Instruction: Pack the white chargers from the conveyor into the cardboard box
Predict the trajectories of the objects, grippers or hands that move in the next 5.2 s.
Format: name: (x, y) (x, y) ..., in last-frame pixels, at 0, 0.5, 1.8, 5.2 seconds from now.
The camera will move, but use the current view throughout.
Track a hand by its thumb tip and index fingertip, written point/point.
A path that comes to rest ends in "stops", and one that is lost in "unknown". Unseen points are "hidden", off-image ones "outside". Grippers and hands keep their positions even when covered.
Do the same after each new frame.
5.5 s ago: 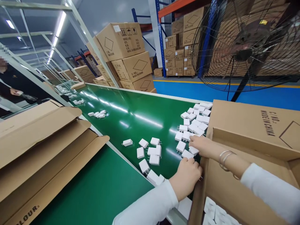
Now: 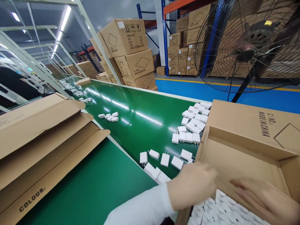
white charger: (165, 159) (161, 154) hidden hidden
left hand: (208, 182)/(207, 181) (170, 159)/(170, 154) (179, 164)/(191, 157) (172, 158)/(173, 154)

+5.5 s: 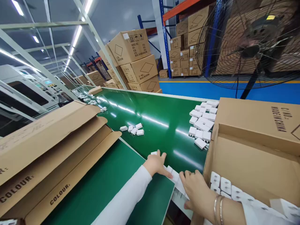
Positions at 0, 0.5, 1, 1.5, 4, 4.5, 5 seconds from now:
row of white chargers: (177, 179) (176, 154) (178, 153) (184, 156) (262, 175) (255, 186) hidden
white charger: (154, 154) (151, 145) (153, 146) (153, 146) (153, 146) (167, 153) (182, 161)
left hand: (172, 179)/(166, 155) (172, 149)/(167, 138) (168, 149)/(167, 145) (182, 156)/(180, 146) (252, 183)/(239, 176) (207, 154)/(213, 154) (187, 161)/(184, 160)
right hand: (188, 207)/(182, 180) (184, 164)/(185, 157) (197, 153)/(184, 150) (189, 156)/(186, 158) (260, 181)/(257, 175) (258, 183)/(250, 178) (192, 152)/(190, 152)

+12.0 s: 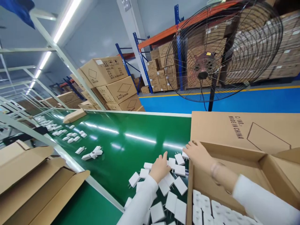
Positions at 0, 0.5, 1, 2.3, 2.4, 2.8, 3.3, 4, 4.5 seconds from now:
bunch of white chargers: (171, 163) (166, 153) (170, 157) (193, 218) (201, 186) (227, 194) hidden hidden hidden
bunch of white chargers: (186, 154) (180, 156) (179, 160) (226, 213) (234, 190) (238, 202) hidden hidden hidden
white charger: hidden hidden hidden (161, 166) (161, 166) (161, 166) (165, 163) (162, 193) (184, 177)
white charger: hidden hidden hidden (179, 169) (179, 169) (179, 169) (179, 169) (183, 190) (217, 177)
left hand: (166, 167)/(167, 155) (164, 159)/(168, 152) (170, 162)/(169, 157) (194, 223)/(190, 190) (203, 202)/(200, 176) (227, 205)/(219, 192) (164, 163)/(171, 162) (162, 181)/(168, 181) (188, 179)/(184, 168)
right hand: (191, 154)/(188, 155) (179, 157)/(180, 153) (173, 154)/(176, 151) (224, 191)/(210, 190) (231, 182)/(223, 167) (235, 204)/(226, 191) (202, 173)/(198, 174) (188, 191)/(177, 177) (220, 184)/(212, 163)

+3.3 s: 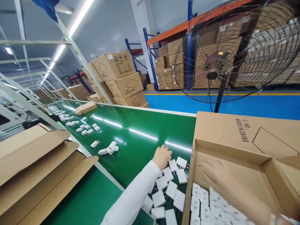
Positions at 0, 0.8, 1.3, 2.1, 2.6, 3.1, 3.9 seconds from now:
white charger: (168, 156) (165, 179) (186, 169) (179, 162) (199, 180) (196, 191) (197, 181)
white charger: (181, 162) (184, 180) (217, 173) (203, 172) (207, 169) (206, 178) (205, 184)
left hand: (166, 157)/(173, 156) (165, 170)/(171, 170) (189, 172)/(186, 162) (184, 168)/(187, 164) (203, 176)/(198, 172) (199, 173)/(197, 171) (169, 163)/(166, 159)
right hand: (203, 168)/(199, 169) (188, 182)/(178, 169) (220, 180)/(214, 160) (204, 173)/(202, 170) (208, 170)/(208, 167) (204, 181)/(204, 176) (190, 161)/(181, 163)

